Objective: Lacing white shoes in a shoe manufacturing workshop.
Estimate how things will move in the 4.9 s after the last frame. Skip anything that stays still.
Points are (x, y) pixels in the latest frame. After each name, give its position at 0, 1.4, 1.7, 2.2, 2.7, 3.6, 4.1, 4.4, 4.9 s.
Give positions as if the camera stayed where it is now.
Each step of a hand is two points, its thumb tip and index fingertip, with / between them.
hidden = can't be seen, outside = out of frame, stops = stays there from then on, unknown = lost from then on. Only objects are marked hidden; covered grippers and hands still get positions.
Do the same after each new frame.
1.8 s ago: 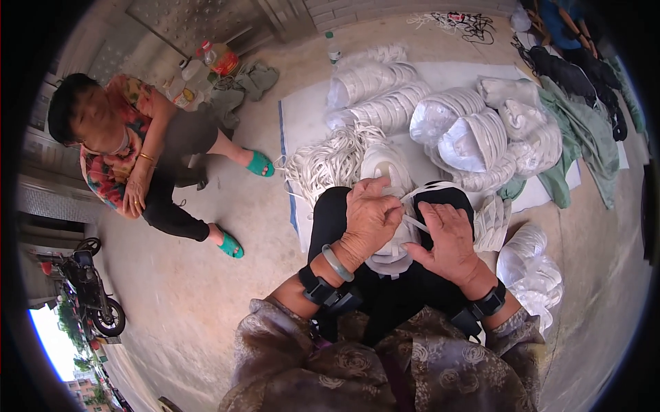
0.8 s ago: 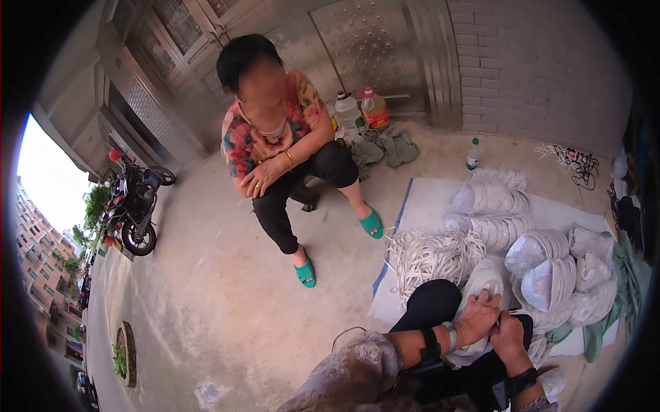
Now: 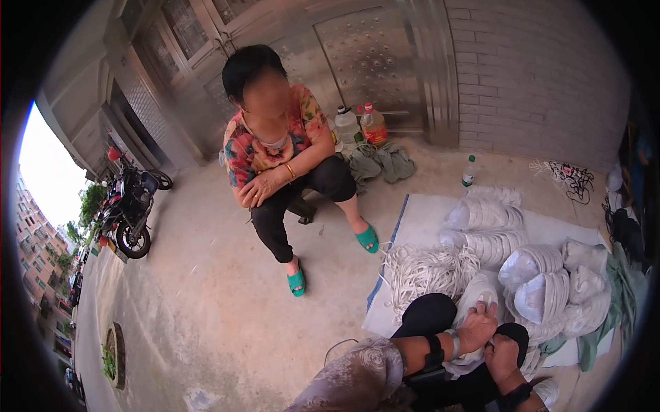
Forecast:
white sneaker: (477, 317) (470, 324) (469, 324) (470, 325) (470, 325) (470, 325) (468, 326) (468, 326) (461, 325)
flat white shoelace: (494, 329) (473, 317) (473, 317) (477, 323) (476, 324) (472, 329) (468, 333) (467, 332) (459, 326)
left hand: (487, 331)/(487, 323) (457, 324)/(461, 317) (459, 322)/(458, 318) (449, 331)/(441, 335) (425, 344)/(418, 349) (406, 369)/(419, 365) (399, 373)/(410, 370) (400, 374)/(410, 371) (384, 350)/(392, 348)
right hand: (489, 348)/(493, 345) (483, 326)/(483, 322) (492, 326)/(493, 318) (503, 323)/(504, 319) (493, 321)/(495, 318) (489, 324)/(491, 318) (485, 335)/(484, 329) (484, 325)/(484, 321) (476, 329)/(479, 324)

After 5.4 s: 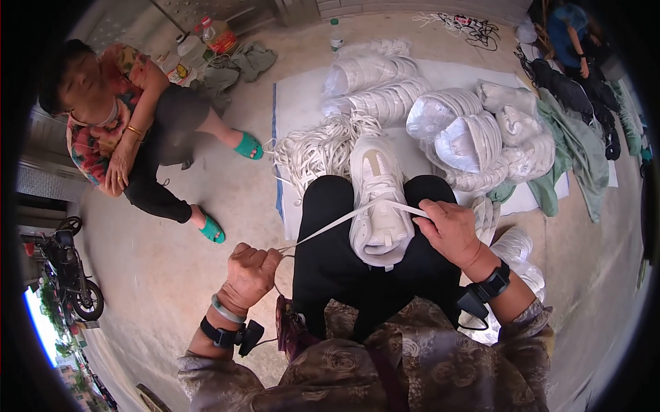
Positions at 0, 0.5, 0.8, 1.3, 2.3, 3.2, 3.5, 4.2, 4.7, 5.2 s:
flat white shoelace: (376, 202) (380, 197) (380, 197) (381, 198) (385, 192) stops
left hand: (270, 259)/(273, 258) (223, 237)/(219, 241) (158, 260)/(162, 261) (273, 252)/(274, 261) (341, 186)/(352, 196) (342, 186)/(353, 194) (351, 181)/(355, 188) (356, 189)/(351, 189) (358, 190)/(354, 180) (358, 187)/(353, 175)
right hand: (418, 221)/(423, 206) (521, 200)/(520, 192) (607, 217)/(608, 209) (464, 246)/(458, 248) (411, 188)/(413, 196) (408, 191)/(414, 190) stops

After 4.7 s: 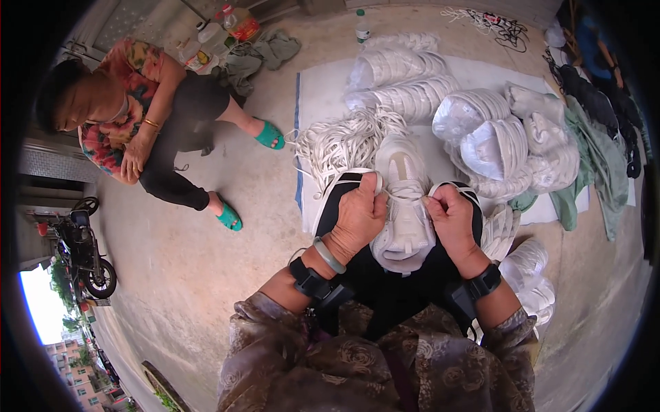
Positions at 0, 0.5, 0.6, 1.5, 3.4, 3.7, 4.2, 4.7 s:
flat white shoelace: (405, 196) (404, 194) (405, 194) (388, 197) (414, 208) (414, 208) (416, 210) (419, 212)
left hand: (379, 193)/(376, 184) (379, 191)/(374, 179) (381, 192)/(377, 180) (393, 222)/(383, 198) (395, 201)/(401, 193) (395, 200)/(401, 194) (409, 206)/(407, 205) (411, 214)/(414, 219)
right hand: (427, 200)/(436, 202) (431, 202)/(439, 202) (432, 202)/(439, 202) (413, 219)/(410, 209) (438, 237)/(441, 221) (437, 235)/(438, 223) (432, 233)/(434, 228) (435, 228)/(435, 223)

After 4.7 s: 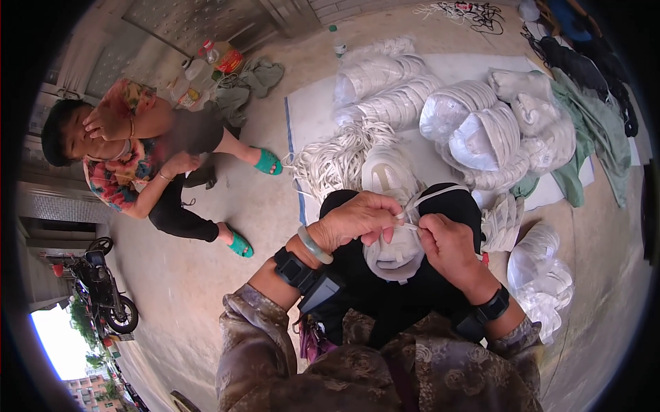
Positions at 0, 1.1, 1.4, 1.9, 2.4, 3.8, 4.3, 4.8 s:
flat white shoelace: (407, 218) (392, 213) (395, 215) (401, 219) (404, 218) (414, 206) (396, 211) (393, 213)
left hand: (399, 221)/(403, 226) (375, 228)/(377, 232) (357, 211)/(365, 212) (378, 225)/(373, 221) (378, 222)/(379, 209) (408, 213)/(404, 206) (281, 249)/(279, 243) (315, 236)/(314, 230)
right hand: (426, 231)/(425, 226) (410, 221)/(411, 212) (424, 233)/(427, 228) (507, 256)/(511, 259) (489, 276)/(495, 268) (417, 218)/(418, 209) (424, 228)/(435, 195) (421, 202)/(425, 182)

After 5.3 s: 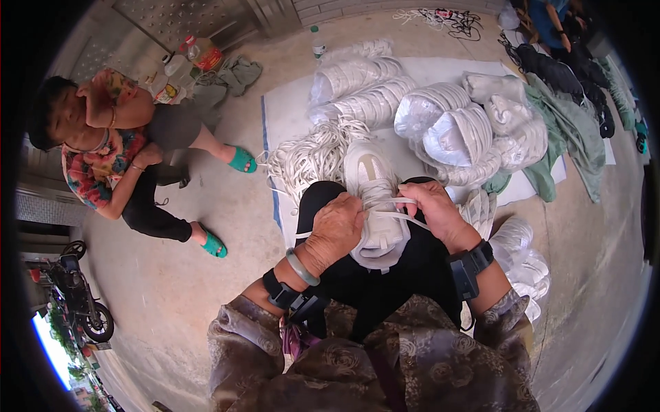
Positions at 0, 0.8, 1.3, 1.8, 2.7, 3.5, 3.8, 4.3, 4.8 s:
left hand: (363, 215)/(357, 214) (300, 240)/(294, 249) (300, 230)/(292, 236) (295, 232)/(291, 237) (237, 249)/(236, 247) (240, 265)/(243, 286) (341, 233)/(342, 252) (334, 198)/(345, 205) (340, 203)/(343, 210)
right hand: (404, 189)/(408, 210) (423, 208)/(425, 206) (413, 208)/(416, 208) (412, 211)/(415, 211) (514, 206)/(511, 197) (525, 224)/(522, 232) (420, 231)/(419, 240) (412, 190)/(408, 188) (405, 194)/(404, 193)

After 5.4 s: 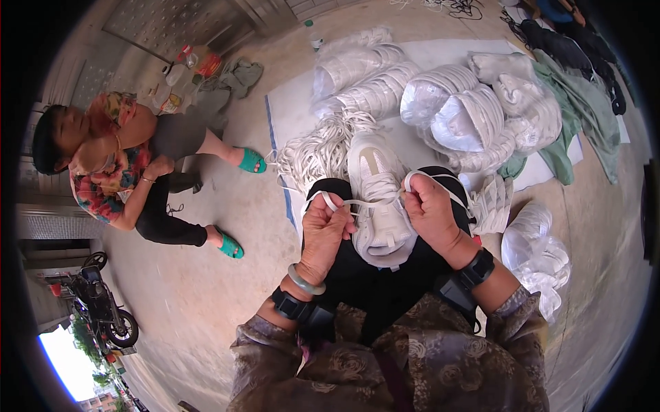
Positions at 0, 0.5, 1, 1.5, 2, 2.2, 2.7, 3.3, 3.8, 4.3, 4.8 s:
flat white shoelace: (378, 199) (376, 197) (373, 193) (365, 197) (364, 197) (363, 197) (364, 198) (367, 199) (363, 199) (388, 205) (396, 205)
left hand: (346, 206)/(343, 203) (356, 200)/(352, 197) (365, 200)/(355, 194) (370, 226)/(361, 204) (368, 224)/(360, 199) (366, 215)/(351, 192) (356, 198)/(358, 209) (368, 216)/(361, 203) (353, 222)/(358, 204) (368, 217)/(369, 200) (378, 188)/(387, 183)
right hand: (406, 190)/(412, 188) (405, 211)/(401, 204) (394, 207)/(387, 195) (384, 214)/(382, 209) unknown

